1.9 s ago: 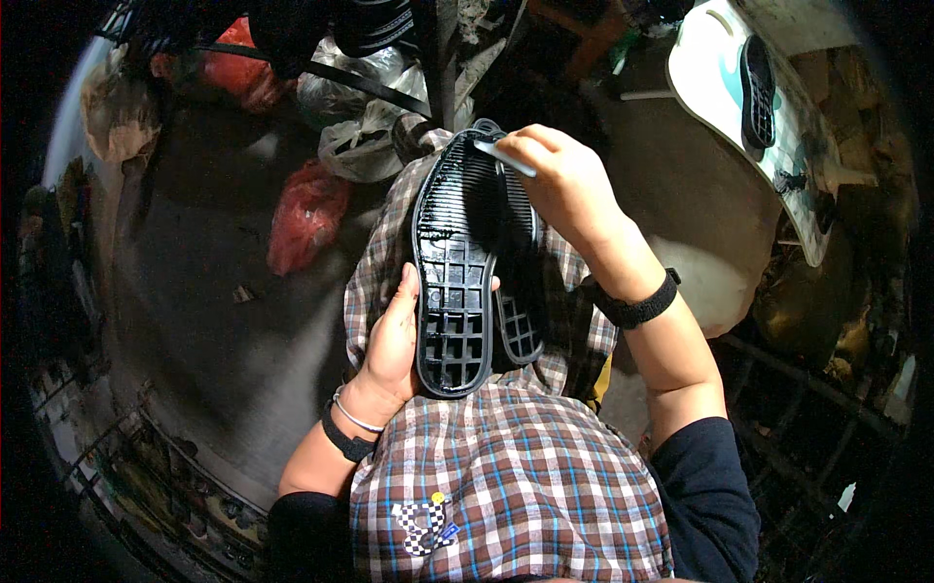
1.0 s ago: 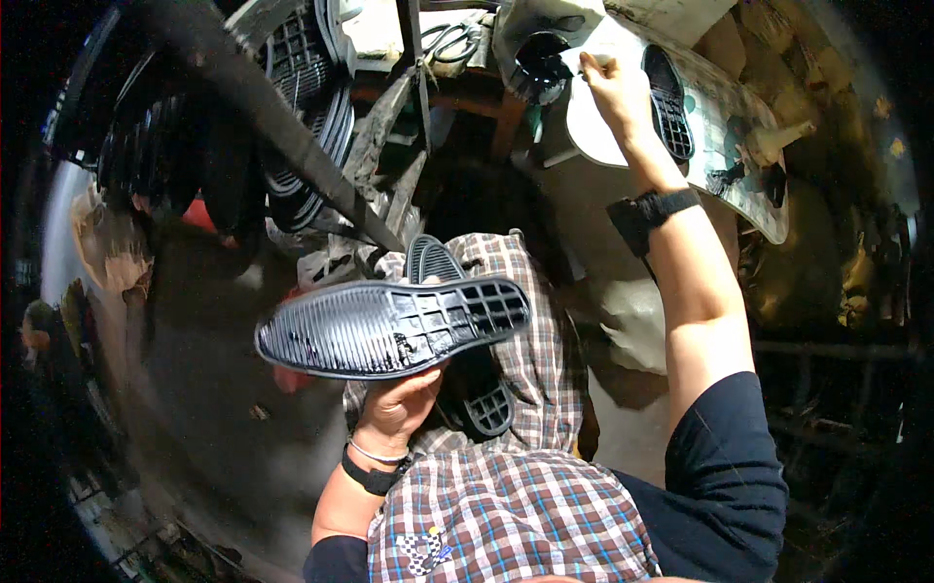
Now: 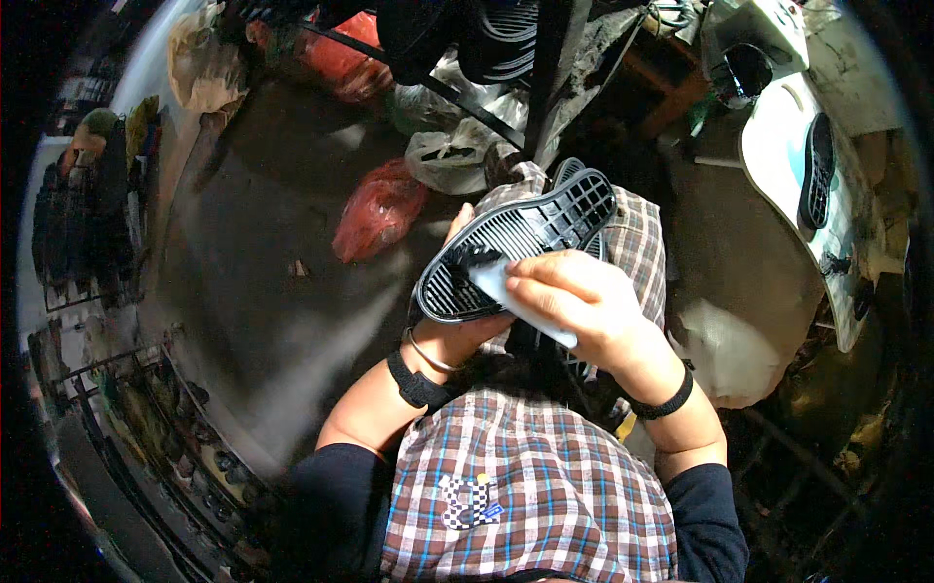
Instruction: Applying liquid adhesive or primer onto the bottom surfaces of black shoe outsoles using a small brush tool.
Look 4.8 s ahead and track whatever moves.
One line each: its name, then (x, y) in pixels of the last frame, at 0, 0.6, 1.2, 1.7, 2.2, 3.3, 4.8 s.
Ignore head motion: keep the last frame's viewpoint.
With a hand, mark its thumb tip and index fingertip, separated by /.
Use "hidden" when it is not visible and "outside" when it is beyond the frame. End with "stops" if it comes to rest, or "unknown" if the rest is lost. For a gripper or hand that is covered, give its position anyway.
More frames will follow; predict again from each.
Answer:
small white-handled brush: (509, 294) (526, 297) (768, 91) (691, 159) (558, 278) (598, 222) (481, 317)
black shoe outsole: (514, 242) (530, 247) (588, 235) (545, 241) (518, 258) (504, 263) (499, 265)
left hand: (506, 235)/(543, 217) (492, 224)/(538, 213) (574, 265)/(560, 212) (517, 217)/(553, 203) (464, 223)/(519, 208) (440, 231)/(499, 216) (473, 236)/(523, 231)
right hand: (539, 305)/(522, 280) (555, 304)/(541, 279) (768, 91)/(768, 98) (703, 178)/(699, 165) (581, 280)/(576, 259) (613, 237)/(604, 217) (507, 331)/(482, 308)

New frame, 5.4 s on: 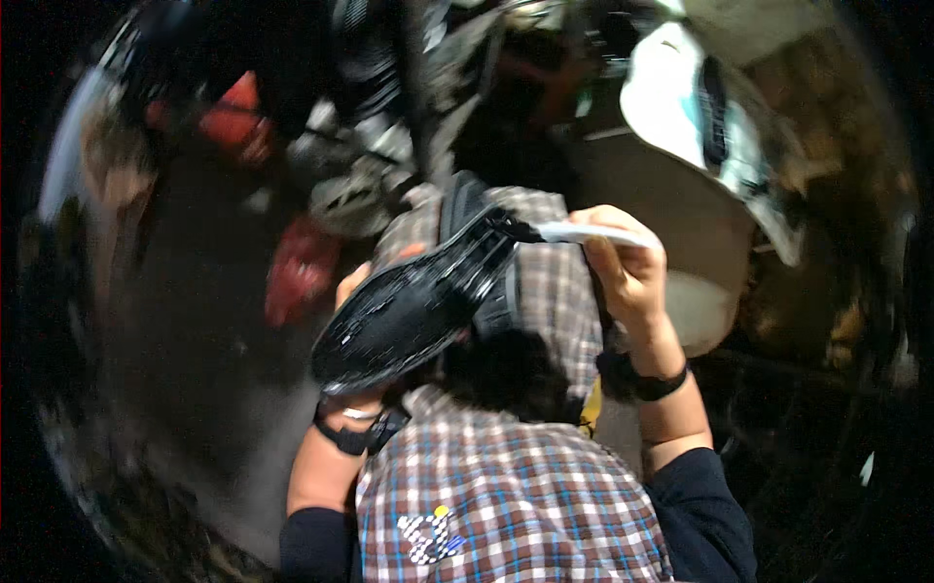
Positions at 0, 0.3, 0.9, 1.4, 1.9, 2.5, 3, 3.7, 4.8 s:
small white-handled brush: (569, 232) (630, 223) (736, 209) (759, 160) (703, 176) (581, 226) (630, 251) (596, 235) (665, 123)
black shoe outsole: (417, 302) (505, 269) (705, 144) (740, 111) stops
black shoe outsole: (493, 300) (493, 300) (493, 300) (493, 300) (493, 300) (526, 277) (548, 276) (562, 269) (570, 228)
black shoe outsole: hidden hidden hidden hidden (443, 345) (461, 307) (481, 267) (485, 278) (552, 230)
left hand: (363, 262)/(424, 245) (453, 213)/(531, 223) (659, 113)/(691, 140) (527, 181)/(553, 174) (410, 314)/(401, 292) (474, 309)/(431, 254) (407, 273)/(434, 250) (404, 297)/(448, 287) (503, 304)/(488, 249)
right hand: (579, 249)/(575, 232) (663, 241)/(627, 223) (748, 220)/(733, 205) (771, 176)/(759, 169) (722, 202)/(704, 178) (602, 241)/(576, 229) (654, 266)/(634, 249) (622, 244)/(598, 225) (693, 135)/(677, 131)

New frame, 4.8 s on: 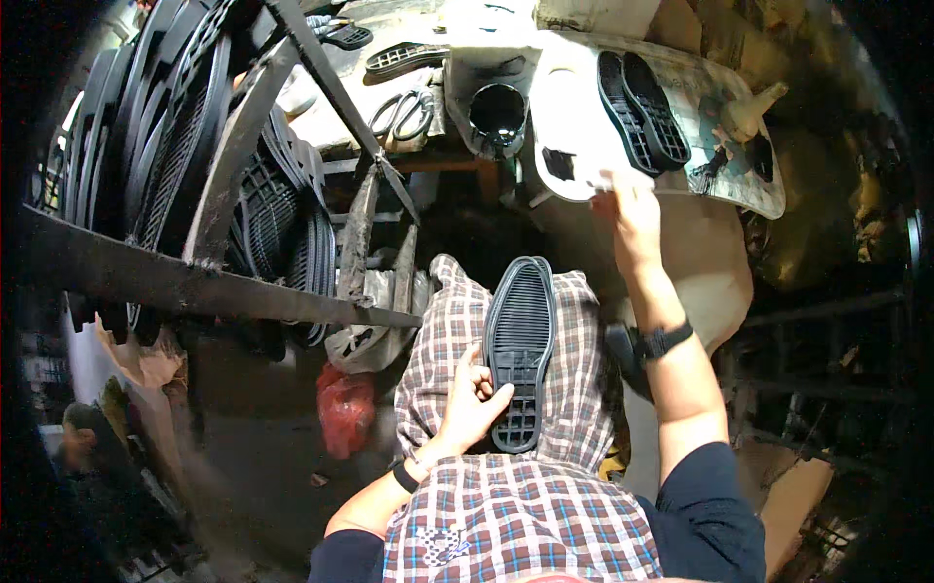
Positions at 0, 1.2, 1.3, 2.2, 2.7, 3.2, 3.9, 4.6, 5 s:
small white-handled brush: (587, 172) (488, 249) (494, 241) (516, 111) (483, 232) (476, 295) (475, 364) (479, 355) (481, 342)
black shoe outsole: (520, 353) (454, 325) (455, 327) (449, 306) (451, 292) (460, 314) (456, 303) (449, 293) (448, 292)
left hand: (506, 392)/(481, 350) (449, 370)/(441, 301) (449, 372)/(441, 303) (441, 357)/(435, 295) (388, 304)/(436, 271) (391, 315)/(446, 280) (384, 297)/(432, 271) (383, 285)/(433, 262) (388, 279)/(437, 260)
right hand: (618, 173)/(602, 171) (508, 238)/(502, 227) (512, 234)/(507, 223) (527, 94)/(526, 86) (504, 217)/(493, 210) (495, 269)/(486, 260) (491, 334)/(481, 325) stops

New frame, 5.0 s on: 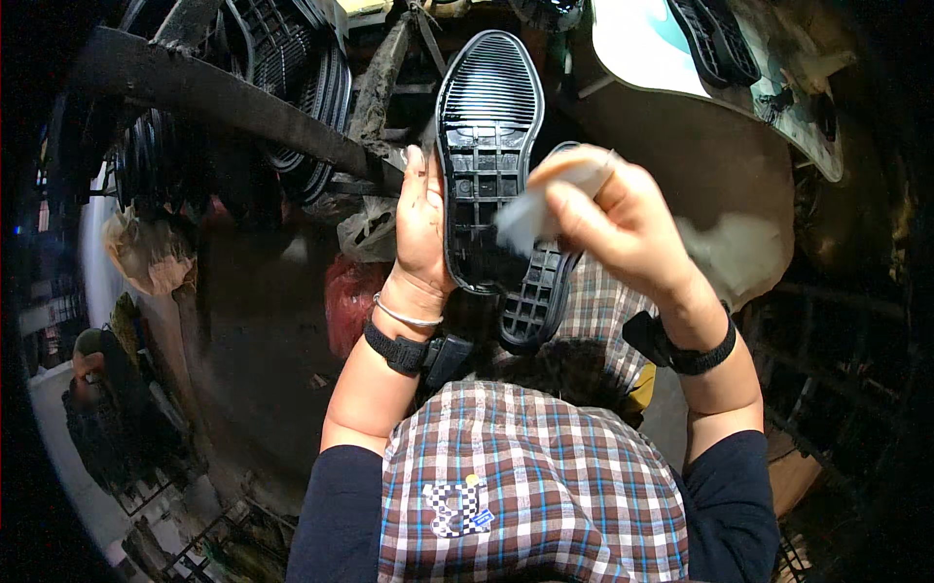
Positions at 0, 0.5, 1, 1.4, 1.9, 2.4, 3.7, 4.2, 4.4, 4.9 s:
small white-handled brush: (531, 214) (616, 174) (561, 203) (579, 176) (568, 174) (571, 172) outside (566, 199) (485, 286) (493, 265)
black shoe outsole: (487, 160) (506, 196) (529, 272) (538, 271) (544, 272) (549, 277) (505, 247) (491, 240) (498, 234) (507, 238)
left hand: (412, 147)/(477, 125) (445, 170)/(518, 169) (477, 251)/(542, 254) (489, 254)/(555, 259) (498, 258)/(564, 265) (506, 261)/(569, 268) (530, 283)/(542, 254) (444, 217)/(506, 200) (455, 230)/(513, 217) (471, 252)/(515, 241)
right hand: (544, 207)/(531, 198) (636, 169)/(616, 150) (592, 209)/(567, 195) (603, 190)/(580, 177) (602, 189)/(577, 175) (592, 176)/(578, 168) outside (585, 202)/(576, 179) (519, 295)/(497, 276) (519, 288)/(503, 266)

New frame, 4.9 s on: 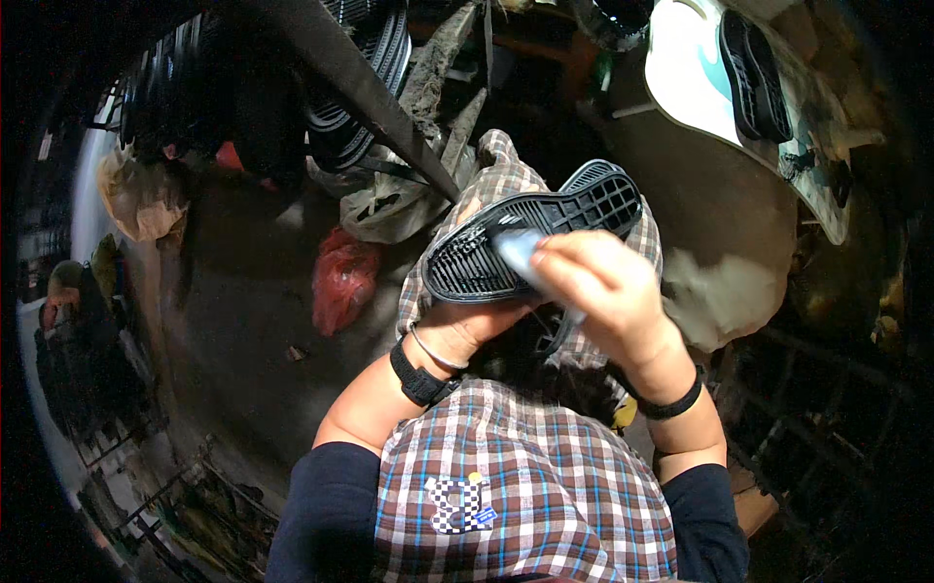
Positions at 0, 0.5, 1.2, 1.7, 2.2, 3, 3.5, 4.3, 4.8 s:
small white-handled brush: (525, 259) (649, 118) (659, 115) (557, 265) (593, 235) (611, 205) (636, 226) (479, 318) (645, 234)
black shoe outsole: (531, 233) (527, 239) (530, 221) (542, 246) (519, 257) (521, 258) (522, 278) (511, 254) (512, 256)
left hand: (492, 240)/(538, 238) (471, 207)/(529, 196) (499, 192)/(552, 192) (569, 299)/(548, 233) (557, 304)/(537, 223) (480, 238)/(523, 218) (482, 238)/(536, 219) (476, 227)/(521, 236) (476, 196)/(548, 208)
right hand: (545, 287)/(537, 263) (657, 133)/(657, 116) (678, 126)/(669, 117) (575, 294)/(571, 272) (611, 247)/(607, 232) (632, 221)/(620, 206) (654, 235)/(649, 222) (508, 339)/(489, 313) (659, 255)/(663, 233)

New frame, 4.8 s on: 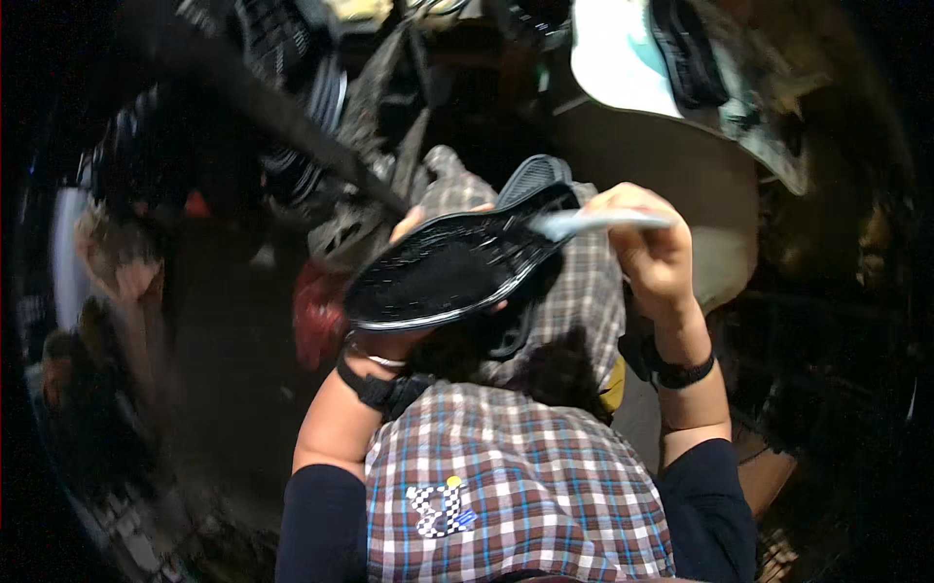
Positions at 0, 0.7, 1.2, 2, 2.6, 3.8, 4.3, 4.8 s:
small white-handled brush: (584, 222) (756, 156) (754, 86) (737, 54) (657, 88) (530, 145) (491, 206) (518, 162)
black shoe outsole: (699, 50) (699, 50) (708, 86) hidden hidden hidden hidden hidden
black shoe outsole: (461, 262) (701, 78) (707, 52) (678, 36) (704, 40) stops
black shoe outsole: (531, 286) (531, 286) (531, 286) (531, 286) (531, 286) (456, 210) (474, 234) (486, 237)
black shoe outsole: (670, 52) (670, 52) (661, 31) (657, 72) (684, 69) stops
left hand: (420, 210)/(492, 210) (658, 28)/(708, 59) (662, 52)/(661, 52) (660, 84)/(646, 51) (454, 258)/(452, 240) (450, 264)/(458, 209) (443, 279)/(459, 221) (380, 221)/(464, 197)
right hand: (601, 240)/(602, 217) (772, 184)/(758, 172) (772, 108)/(756, 98) (765, 88)/(746, 73) (700, 101)/(672, 93) (563, 114)/(552, 112) (522, 171)/(513, 165) (541, 152)/(532, 144)

